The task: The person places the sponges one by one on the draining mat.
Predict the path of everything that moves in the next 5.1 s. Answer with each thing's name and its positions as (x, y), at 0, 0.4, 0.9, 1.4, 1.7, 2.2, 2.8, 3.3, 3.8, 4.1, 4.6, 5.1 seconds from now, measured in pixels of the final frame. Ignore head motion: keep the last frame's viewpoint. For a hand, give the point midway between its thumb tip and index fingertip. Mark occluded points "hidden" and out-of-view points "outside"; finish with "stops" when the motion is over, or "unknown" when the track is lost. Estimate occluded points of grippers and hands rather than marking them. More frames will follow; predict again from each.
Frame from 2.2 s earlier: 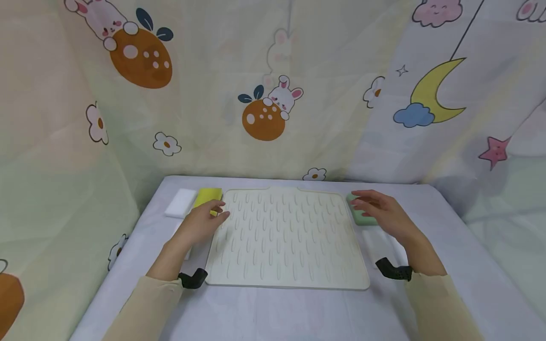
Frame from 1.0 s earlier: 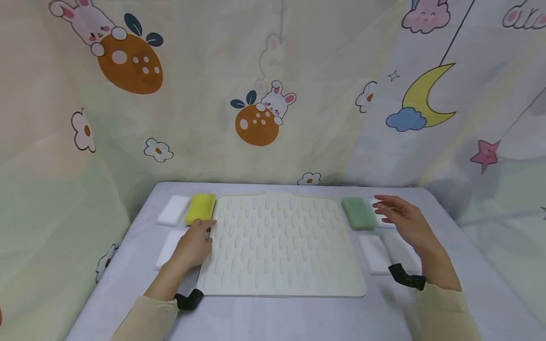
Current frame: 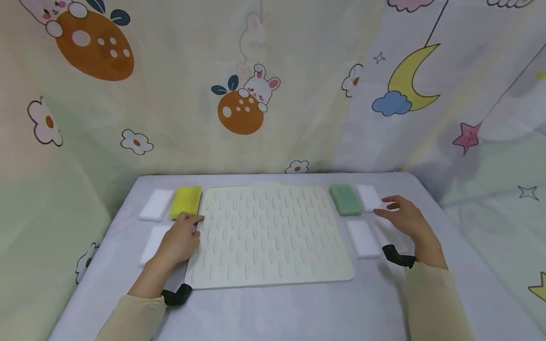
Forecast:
white sponge: (392, 236) (392, 236) (388, 237) (382, 224) (380, 213) (372, 205) (354, 200) (342, 201) (329, 200) (321, 200) (315, 200) (315, 201)
right hand: (382, 206) (381, 216) (380, 221) (381, 209) (378, 195) (372, 184) (351, 183) (336, 186) (322, 186) (316, 186) (310, 185) (310, 188)

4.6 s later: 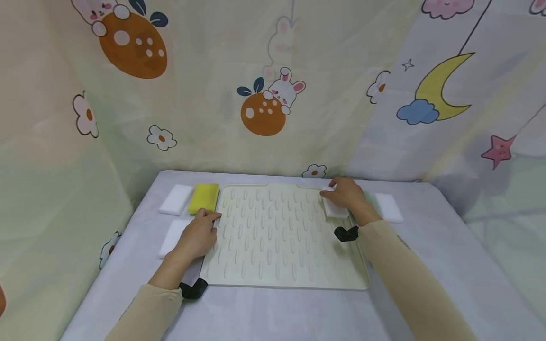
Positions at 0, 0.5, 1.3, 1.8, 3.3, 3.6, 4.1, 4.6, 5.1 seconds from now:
green sponge: (371, 202) (371, 202) (371, 202) (371, 202) (358, 207) stops
right hand: (328, 190) (328, 193) (327, 193) (333, 189) (358, 203) (358, 205) stops

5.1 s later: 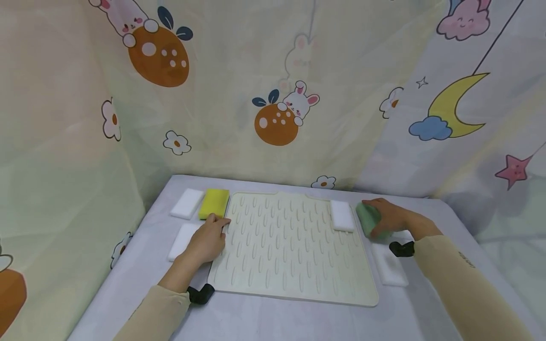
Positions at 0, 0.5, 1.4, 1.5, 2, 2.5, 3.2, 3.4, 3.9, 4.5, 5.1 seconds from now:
green sponge: (370, 220) (372, 220) (361, 230) (360, 231) (355, 243) (353, 252) (350, 259) stops
right hand: (369, 220) (370, 219) (357, 229) (356, 231) (351, 242) (347, 252) (343, 259) (343, 259) (345, 259) (362, 257) (383, 262)

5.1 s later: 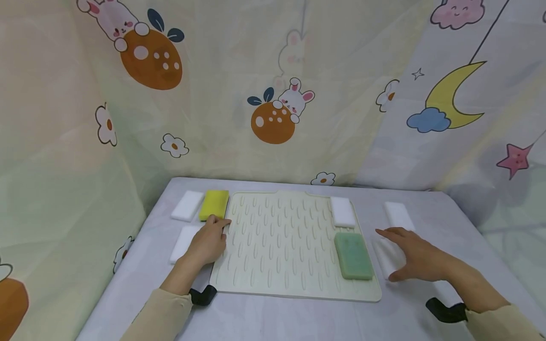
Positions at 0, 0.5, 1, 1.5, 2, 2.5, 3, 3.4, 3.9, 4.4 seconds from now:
white sponge: (390, 258) (390, 258) (391, 261) (390, 262) (389, 255) (385, 240) (371, 227) (357, 220) (343, 213) (331, 211)
right hand: (384, 257) (389, 264) (389, 264) (390, 263) (388, 256) (382, 241) (367, 228) (353, 220) (342, 215) (330, 212)

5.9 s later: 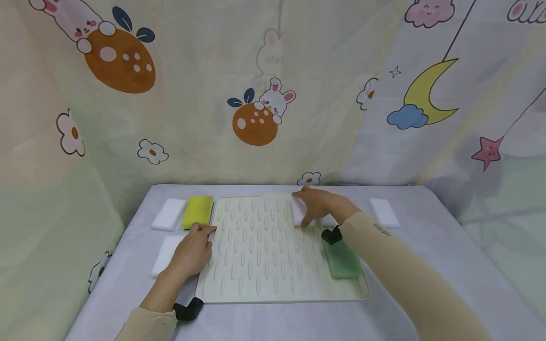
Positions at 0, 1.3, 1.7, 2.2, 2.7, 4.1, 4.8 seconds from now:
white sponge: (384, 212) (384, 212) (384, 212) (384, 212) (384, 212) (374, 214) (367, 217)
right hand: (299, 210) (300, 210) (311, 203) (335, 196) (363, 201) (380, 214) (370, 217)

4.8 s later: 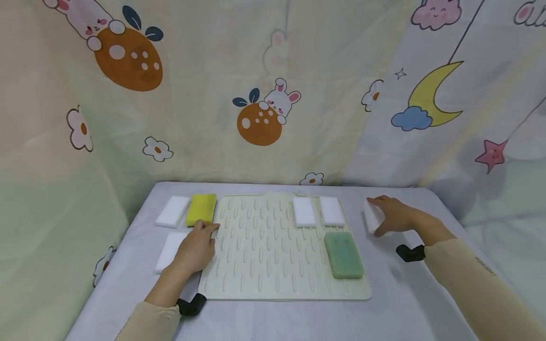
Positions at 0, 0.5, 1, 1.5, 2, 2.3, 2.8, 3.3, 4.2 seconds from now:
white sponge: (371, 217) (366, 219) (359, 224) (348, 230) (339, 236) (334, 238) (325, 243) (317, 248) (310, 252)
right hand: (373, 217) (363, 219) (354, 224) (343, 229) (334, 236) (330, 239) (322, 243) (313, 248) (307, 255)

